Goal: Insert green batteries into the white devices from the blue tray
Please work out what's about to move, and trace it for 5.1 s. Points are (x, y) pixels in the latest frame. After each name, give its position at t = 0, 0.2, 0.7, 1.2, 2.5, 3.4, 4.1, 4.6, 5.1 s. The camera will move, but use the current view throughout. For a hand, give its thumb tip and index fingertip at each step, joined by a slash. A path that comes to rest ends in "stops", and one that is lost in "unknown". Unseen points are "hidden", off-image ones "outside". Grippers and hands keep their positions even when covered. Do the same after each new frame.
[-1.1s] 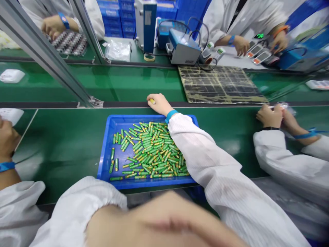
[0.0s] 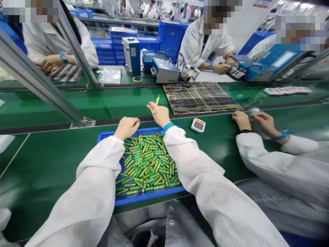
yellow-handled pry tool: (156, 104) (165, 106) (194, 112) (154, 115) (160, 126) (152, 136) (161, 121) (166, 124) (164, 123)
white device with orange trim: (198, 125) (198, 125) (180, 114) (138, 125) (139, 128) hidden (140, 129) (137, 126) (137, 126)
left hand: (139, 122)/(140, 125) (138, 122)/(140, 124) (144, 124)/(145, 116) (146, 128)/(147, 121) (136, 114)/(144, 118) unknown
right hand: (149, 105)/(150, 107) (175, 112)/(175, 113) (178, 116)/(185, 117) (138, 122)/(149, 119) (140, 123)/(148, 128) (140, 131)/(146, 135) (151, 124)/(154, 128) (149, 125)/(156, 128) (150, 122)/(156, 126)

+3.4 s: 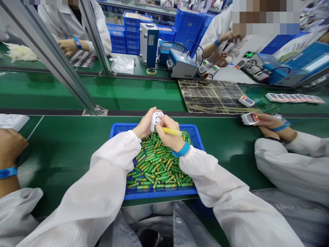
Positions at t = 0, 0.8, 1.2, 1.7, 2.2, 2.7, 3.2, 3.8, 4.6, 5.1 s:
yellow-handled pry tool: (171, 131) (180, 116) (188, 120) (185, 118) (178, 117) (179, 116) (176, 116) (206, 113) (168, 120) (186, 117)
white device with orange trim: hidden (156, 123) (153, 119) (153, 119) (154, 120) (82, 118) (71, 124) (63, 128) stops
white device with orange trim: (250, 119) (250, 119) (250, 119) (250, 119) (250, 119) (250, 119) (250, 119) (242, 129) (159, 138) (159, 128)
right hand: (157, 125)/(163, 129) (169, 119)/(172, 123) (168, 119)/(176, 124) (169, 116)/(175, 121) (166, 117)/(175, 120) (168, 113)/(176, 118) (165, 114)/(171, 118) (199, 109)/(202, 112) (157, 115)/(154, 123) (181, 108)/(173, 117)

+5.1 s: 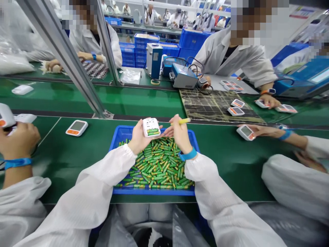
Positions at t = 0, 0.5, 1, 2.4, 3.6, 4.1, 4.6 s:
yellow-handled pry tool: (180, 122) (179, 133) (179, 136) (181, 130) (179, 130) (205, 130) (190, 129)
white device with orange trim: (151, 127) (153, 133) (153, 133) hidden (101, 129) (97, 129) (93, 129)
white device with orange trim: (246, 132) (246, 132) (246, 132) (246, 132) (246, 132) (202, 125) (167, 125)
left hand: (144, 119)/(153, 118) (153, 122)/(153, 123) (153, 122)/(152, 125) unknown
right hand: (175, 113)/(169, 122) (158, 129)/(164, 136) (158, 130)/(165, 138) (165, 128)/(172, 133) (168, 124)/(174, 131) (199, 126)/(208, 128) (175, 118)/(162, 119)

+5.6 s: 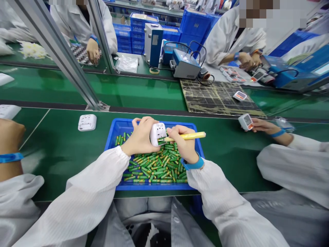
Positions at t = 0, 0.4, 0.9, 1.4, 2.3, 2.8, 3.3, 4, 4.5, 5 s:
yellow-handled pry tool: (187, 137) (163, 149) (189, 132) (186, 132) (192, 131) (180, 130) (218, 124) (202, 114) (187, 121) (182, 130)
white device with orange trim: (158, 134) (157, 140) (156, 136) (156, 134) (156, 130) (152, 127) (97, 114) (76, 126) stops
white device with orange trim: (246, 122) (246, 122) (246, 122) (246, 122) (246, 122) (246, 122) (221, 119) (175, 114) (152, 126) (155, 131)
left hand: (158, 146)/(159, 126) (158, 147)/(157, 134) (158, 147)/(155, 130) (158, 145)/(154, 126) (161, 142)/(155, 123) (153, 134)/(151, 117) (107, 121)/(95, 110) (157, 129)/(155, 100) (155, 137)/(151, 118) (156, 143)/(156, 124)
right hand: (167, 129)/(173, 142) (163, 137)/(167, 147) (171, 127)/(176, 138) (173, 127)/(179, 137) (176, 124)/(180, 135) (170, 122)/(177, 132) (211, 111)/(203, 117) (188, 100)/(173, 107) (177, 108)/(170, 117) (159, 129)/(169, 134)

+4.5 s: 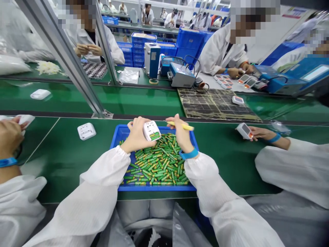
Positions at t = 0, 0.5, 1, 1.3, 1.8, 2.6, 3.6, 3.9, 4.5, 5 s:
yellow-handled pry tool: (182, 126) (178, 134) (185, 130) (185, 131) (173, 134) (186, 130) (190, 128) (181, 135) (182, 134) (175, 147)
white device with orange trim: (152, 131) (153, 135) (152, 135) (153, 134) (157, 140) (101, 130) (98, 129) stops
white device with orange trim: (245, 131) (245, 131) (245, 131) (245, 131) (245, 131) (245, 131) (167, 121) (161, 129) (160, 136) (160, 138)
left hand: (154, 141)/(151, 124) (156, 147)/(156, 129) (156, 145)/(154, 128) (158, 146)/(156, 127) (158, 147)/(159, 133) (109, 135)/(100, 123) (168, 142)/(157, 118) (166, 141)/(156, 122) (161, 145)/(159, 129) (161, 144)/(160, 132)
right hand: (173, 115)/(167, 123) (158, 133)/(167, 137) (171, 130)/(179, 134) (170, 131)/(178, 135) (163, 133)/(173, 136) (175, 123)/(182, 130) (176, 119)/(170, 118) (165, 127)/(159, 126) (163, 132)/(171, 134) (159, 141)/(165, 146)

